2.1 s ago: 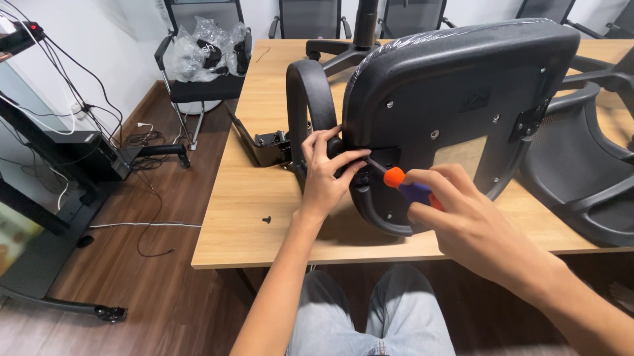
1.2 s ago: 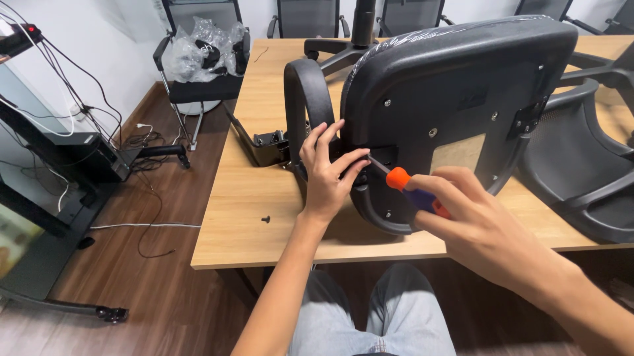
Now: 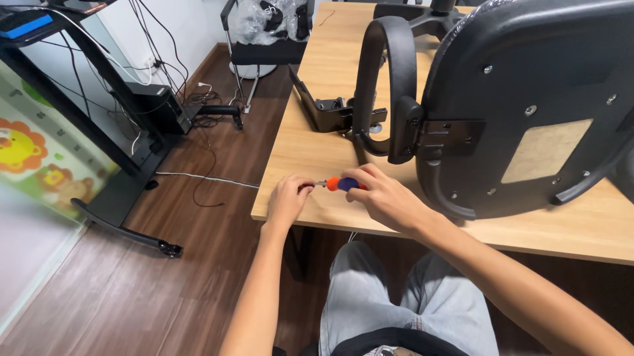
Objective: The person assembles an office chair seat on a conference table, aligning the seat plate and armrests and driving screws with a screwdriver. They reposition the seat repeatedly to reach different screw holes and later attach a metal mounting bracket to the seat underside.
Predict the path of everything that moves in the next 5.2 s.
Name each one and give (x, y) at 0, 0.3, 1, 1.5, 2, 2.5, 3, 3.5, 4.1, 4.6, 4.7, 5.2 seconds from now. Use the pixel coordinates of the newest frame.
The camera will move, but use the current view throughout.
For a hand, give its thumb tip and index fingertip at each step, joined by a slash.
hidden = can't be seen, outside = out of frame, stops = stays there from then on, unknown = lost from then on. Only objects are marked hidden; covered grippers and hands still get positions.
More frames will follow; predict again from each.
orange and blue screwdriver: (338, 184) (360, 177) (516, 167) (511, 178) (506, 186) (498, 189) (481, 184) (473, 190) (488, 185) (484, 187) (479, 188) (432, 233)
black chair seat: (530, 109) (530, 109) (571, 100) (571, 98) (577, 101) (578, 99) (578, 102) (578, 101) (576, 102) (578, 101) (576, 100) (565, 109)
small black screw: (302, 187) (310, 182) (317, 183) (322, 184) stops
small black screw: (437, 151) (437, 151) (437, 151) (437, 151) (437, 151) (446, 154) (446, 156) (448, 155) (454, 158) (451, 156) (450, 156) (444, 159)
left hand: (311, 187)/(311, 182) (317, 182)/(315, 175) (465, 127)/(462, 15) (459, 129)/(456, 18) (467, 132)/(467, 19) (468, 130)/(465, 19) (467, 131)/(465, 20) (468, 132)/(466, 21) (468, 133)/(464, 22) (469, 131)/(466, 20) (467, 132)/(463, 21) (464, 134)/(457, 27)
right hand: (364, 201)/(355, 198) (383, 202)/(379, 190) (542, 193)/(550, 182) (527, 211)/(531, 189) (519, 223)/(526, 198) (499, 214)/(518, 195) (476, 195)/(500, 204) (485, 238)/(474, 205) (466, 217)/(509, 166) (485, 215)/(498, 193) (501, 232)/(484, 196) (463, 237)/(445, 207)

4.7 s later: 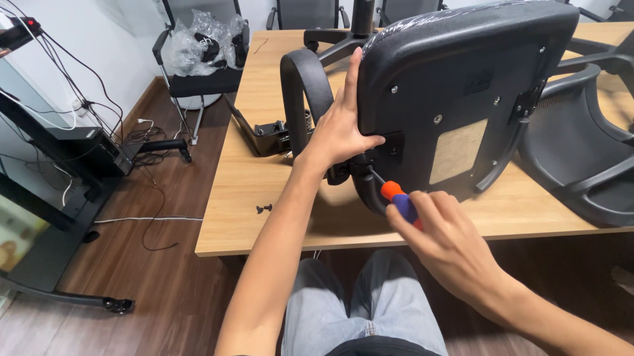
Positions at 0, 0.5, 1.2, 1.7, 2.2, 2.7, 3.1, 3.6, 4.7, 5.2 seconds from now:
orange and blue screwdriver: (394, 194) (365, 241) (374, 235) (380, 231) (438, 176) (435, 193) (424, 196) (416, 192) (402, 188) (396, 182)
black chair seat: (457, 108) (451, 116) (447, 117) (452, 113) (455, 113) stops
right hand: (419, 231)/(398, 200) (392, 240)/(371, 215) (347, 308)/(345, 309) (357, 217)/(365, 229) (441, 190)/(422, 155) (449, 211)/(439, 184) (430, 208)/(433, 192) (421, 206)/(428, 192) (398, 206)/(416, 184) (421, 214)/(402, 191)

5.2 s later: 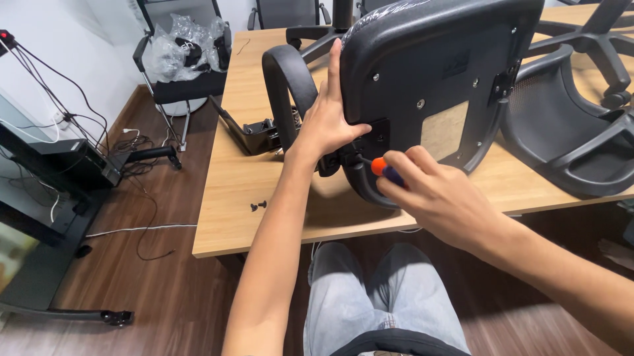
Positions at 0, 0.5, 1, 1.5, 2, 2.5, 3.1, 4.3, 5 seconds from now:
orange and blue screwdriver: (381, 167) (388, 163) (376, 161) (382, 158) (383, 162) (382, 167) (387, 175) (396, 171) (394, 168)
right hand: (408, 196)/(388, 175) (395, 170)/(419, 171) (408, 183)/(382, 167) (399, 172)/(403, 154) (381, 186)/(389, 155) (401, 199)/(391, 172) (401, 202)/(406, 182) (405, 205)/(398, 164) (404, 194)/(402, 154)

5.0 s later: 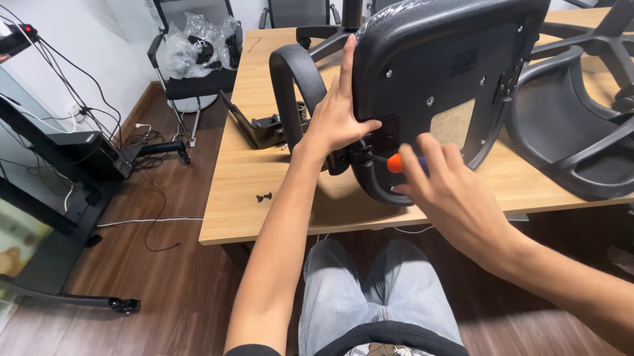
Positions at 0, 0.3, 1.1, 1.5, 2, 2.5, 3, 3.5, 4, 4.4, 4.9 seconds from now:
right hand: (407, 189)/(407, 149) (416, 182)/(425, 155) (407, 194)/(399, 168) (397, 192)/(405, 170) (435, 200)/(403, 177) (428, 195)/(408, 167) (411, 183)/(419, 159) (428, 189)/(402, 162) (437, 188)/(412, 165) (424, 187)/(419, 170) (418, 176)/(424, 162)

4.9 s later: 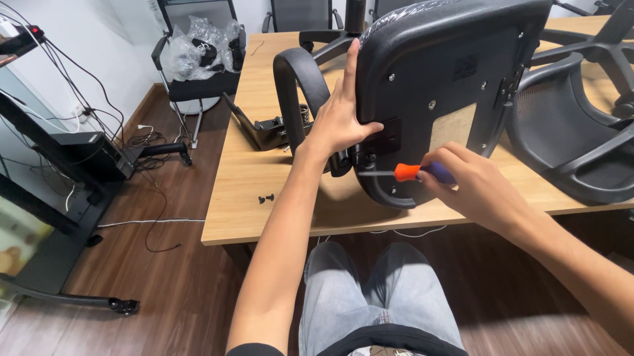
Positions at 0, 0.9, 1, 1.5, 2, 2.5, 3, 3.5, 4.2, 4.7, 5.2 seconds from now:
orange and blue screwdriver: (408, 172) (401, 197) (396, 181) (380, 170) (347, 210) (308, 213) (317, 218) (417, 107) (427, 42) (434, 45) (446, 44)
black chair seat: (448, 98) (447, 99) (448, 98) (446, 98) (447, 100) (437, 104) (439, 104) (443, 106) (441, 103) (441, 107) (442, 110)
black loop armrest: (304, 109) (304, 109) (304, 109) (304, 109) (304, 109) (304, 109) (304, 109) (304, 109) (305, 111) (301, 114) (300, 135)
small black screw: (372, 158) (372, 158) (372, 158) (373, 156) hidden hidden hidden hidden hidden (306, 206) (306, 206)
left hand: (381, 132)/(351, 42) (381, 132)/(352, 44) (380, 131)/(351, 43) (379, 131)/(352, 44) (382, 133)/(353, 44) (381, 135)/(349, 50) (383, 137)/(350, 51) (379, 141)/(348, 53) (377, 147)/(357, 66) (373, 141)/(348, 117) (353, 162)/(335, 159)
right hand: (421, 178)/(427, 165) (398, 195)/(397, 183) (385, 180)/(388, 166) (376, 172)/(375, 154) (348, 207)/(339, 196) (294, 211)/(302, 208) (318, 214)/(315, 208) (404, 106)/(390, 87) (408, 61)/(411, 23) (410, 62)/(424, 32) (425, 64)/(452, 38)

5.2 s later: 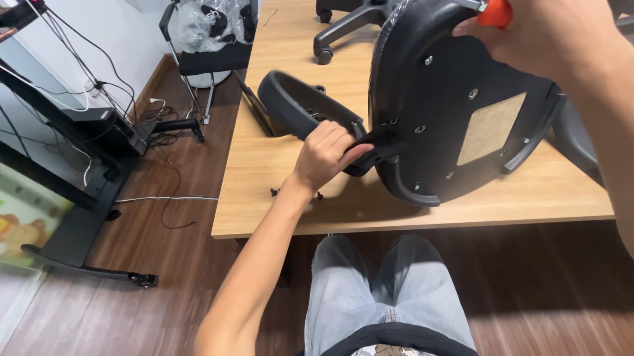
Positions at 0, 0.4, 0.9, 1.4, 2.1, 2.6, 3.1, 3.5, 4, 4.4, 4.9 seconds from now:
orange and blue screwdriver: (494, 11) (521, 12) (535, 16) (532, 13) (511, 18) outside (549, 143) (553, 129) (580, 119) (594, 108) (587, 103)
black chair seat: (480, 92) (490, 94) (491, 93) (486, 92) (486, 96) (483, 91) (452, 97) (428, 103) (461, 116) (470, 140) (477, 172)
black loop armrest: (315, 119) (327, 150) (329, 148) stops
left hand: (373, 149)/(353, 145) (351, 160)/(340, 158) (336, 174)/(338, 164) (336, 186)/(333, 182) (431, 98)/(387, 36) (425, 63)/outside (393, 73)/(361, 28) (347, 121)/(316, 100) (393, 140)/(365, 106) (410, 159)/(376, 126) (411, 148)/(373, 102)
right hand: (466, 37)/(503, 3) (492, 27)/(509, 22) (499, 15)/(498, 16) (490, 11)/(488, 16) (485, 33)/(519, 14) (596, 25)/(628, 9) (531, 131)/(530, 138) (529, 123)/(531, 135) (555, 119)/(560, 133) (566, 112)/(573, 123) (562, 114)/(574, 112)

